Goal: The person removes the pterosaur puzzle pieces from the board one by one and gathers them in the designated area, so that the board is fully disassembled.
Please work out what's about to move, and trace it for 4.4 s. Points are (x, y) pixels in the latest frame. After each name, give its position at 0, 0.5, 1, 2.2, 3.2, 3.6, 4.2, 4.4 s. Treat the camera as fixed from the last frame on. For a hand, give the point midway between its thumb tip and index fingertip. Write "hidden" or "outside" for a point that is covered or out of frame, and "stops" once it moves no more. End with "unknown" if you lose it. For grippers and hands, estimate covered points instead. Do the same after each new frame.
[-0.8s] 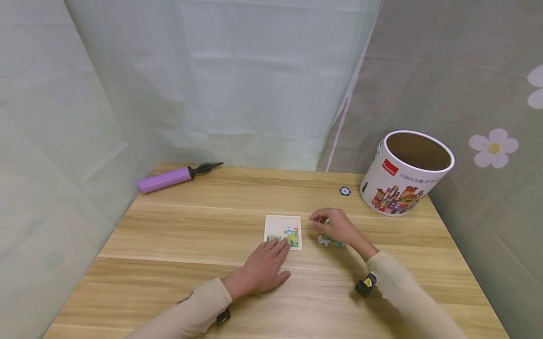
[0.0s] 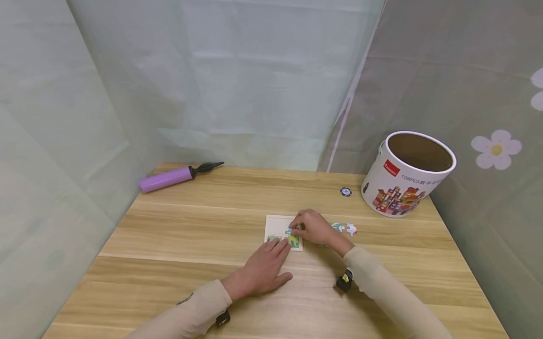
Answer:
light blue puzzle piece with red spot: (292, 232) (293, 232) (293, 231) (314, 228) (355, 242) stops
right hand: (280, 231) (281, 231) (281, 232) (303, 223) (346, 239) (346, 240) (328, 229) (314, 227)

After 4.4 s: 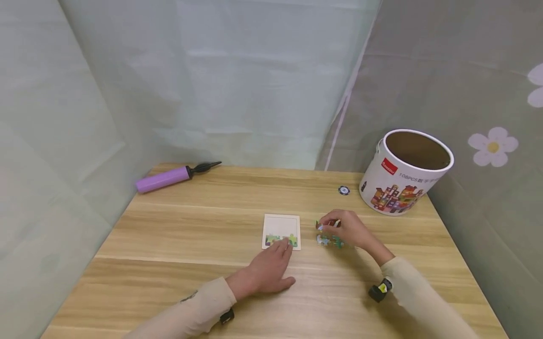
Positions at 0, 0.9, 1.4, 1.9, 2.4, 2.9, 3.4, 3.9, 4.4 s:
green puzzle piece with dark corner: (271, 239) (271, 239) (271, 239) (272, 239) (272, 235) (301, 237) (319, 251) (324, 258) (323, 259)
right hand: (312, 226) (269, 229) (265, 234) (262, 237) (263, 230) (292, 230) (311, 244) (315, 252) (315, 252)

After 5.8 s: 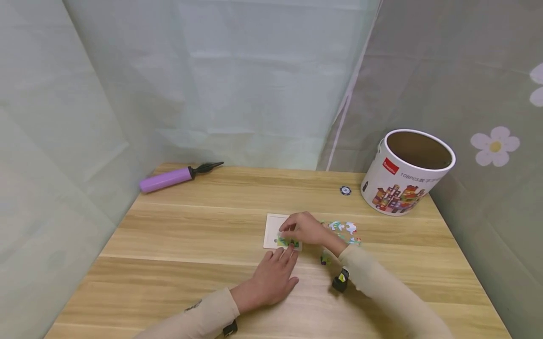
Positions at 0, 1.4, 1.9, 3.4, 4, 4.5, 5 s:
light green puzzle piece: (283, 241) (289, 235) (314, 234) (343, 261) stops
left hand: (289, 266) (289, 267) (289, 267) (275, 259) stops
right hand: (272, 234) (278, 229) (302, 229) (332, 258) (327, 248) (301, 238) (285, 238)

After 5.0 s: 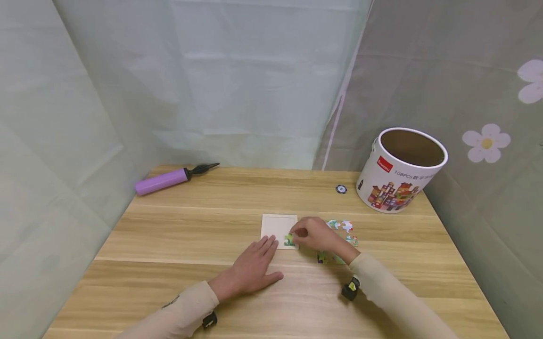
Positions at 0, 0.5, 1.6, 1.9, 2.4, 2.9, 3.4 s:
green and teal corner puzzle piece: (289, 240) (290, 240) (306, 239) (323, 240) (350, 251) (359, 255) (359, 257)
right hand: (282, 238) (280, 239) (298, 235) (315, 236) (342, 243) (352, 250) (350, 252)

